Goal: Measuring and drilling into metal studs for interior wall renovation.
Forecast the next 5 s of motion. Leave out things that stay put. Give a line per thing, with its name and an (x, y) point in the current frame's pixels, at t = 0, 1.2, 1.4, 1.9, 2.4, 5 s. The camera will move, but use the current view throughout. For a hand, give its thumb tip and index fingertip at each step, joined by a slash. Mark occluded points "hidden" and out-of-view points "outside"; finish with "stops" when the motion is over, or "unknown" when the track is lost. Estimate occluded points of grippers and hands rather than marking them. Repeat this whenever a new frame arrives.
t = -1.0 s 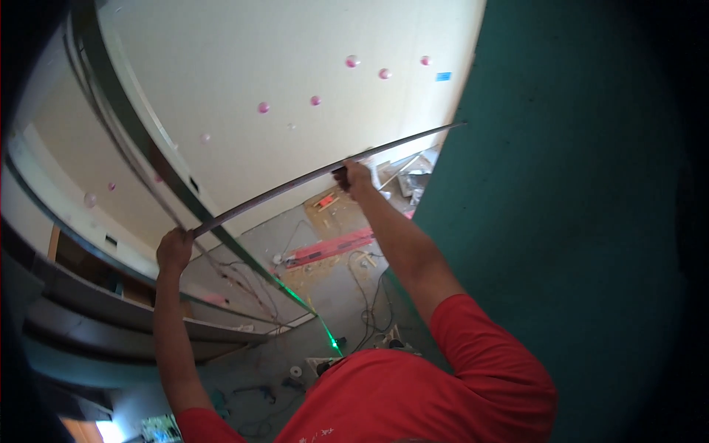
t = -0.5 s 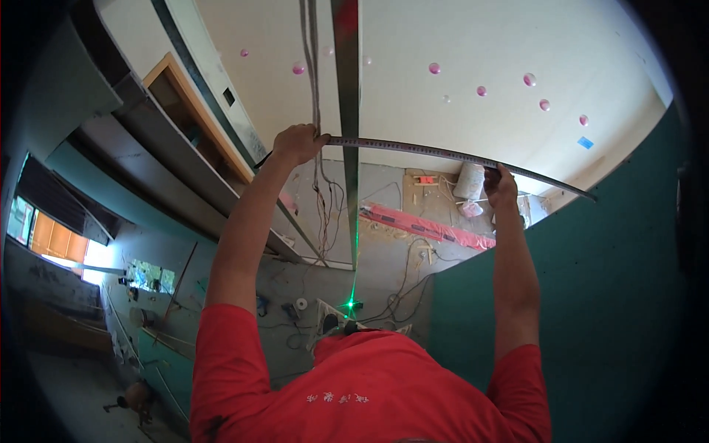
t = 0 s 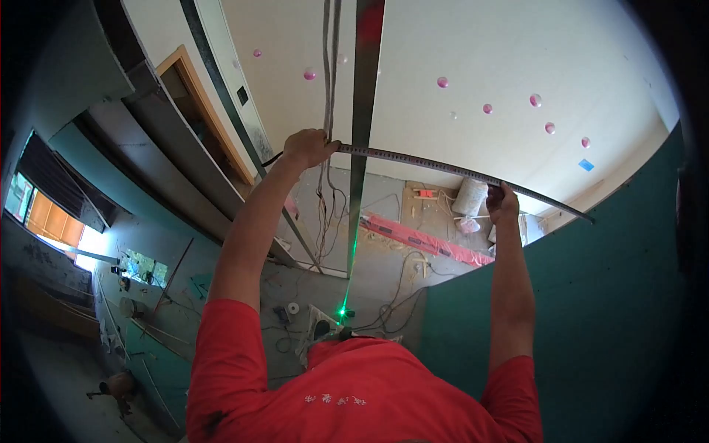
yellow tape measure: (321, 146) (317, 151) (310, 208) (310, 390) (335, 417) (421, 359)
left hand: (337, 144)/(321, 146) (332, 153)/(319, 153) (322, 212)/(306, 211) (309, 376)/(307, 380) (320, 409)/(324, 408) (429, 367)/(422, 368)
right hand: (503, 183)/(496, 183) (507, 190)/(502, 190) (524, 212)/(519, 210) (369, 338)/(370, 340) (353, 370)/(352, 364) unknown

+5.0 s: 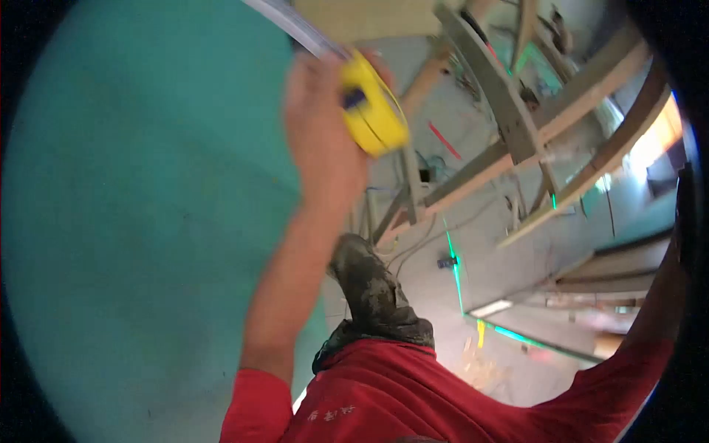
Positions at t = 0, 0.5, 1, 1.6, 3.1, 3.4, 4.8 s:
yellow tape measure: (371, 105) (351, 400) (395, 442) outside outside (172, 399) (111, 203)
left hand: (324, 58)/(354, 56) (323, 395)/(324, 378) outside outside outside (164, 393)/(168, 392) (109, 200)/(113, 201)

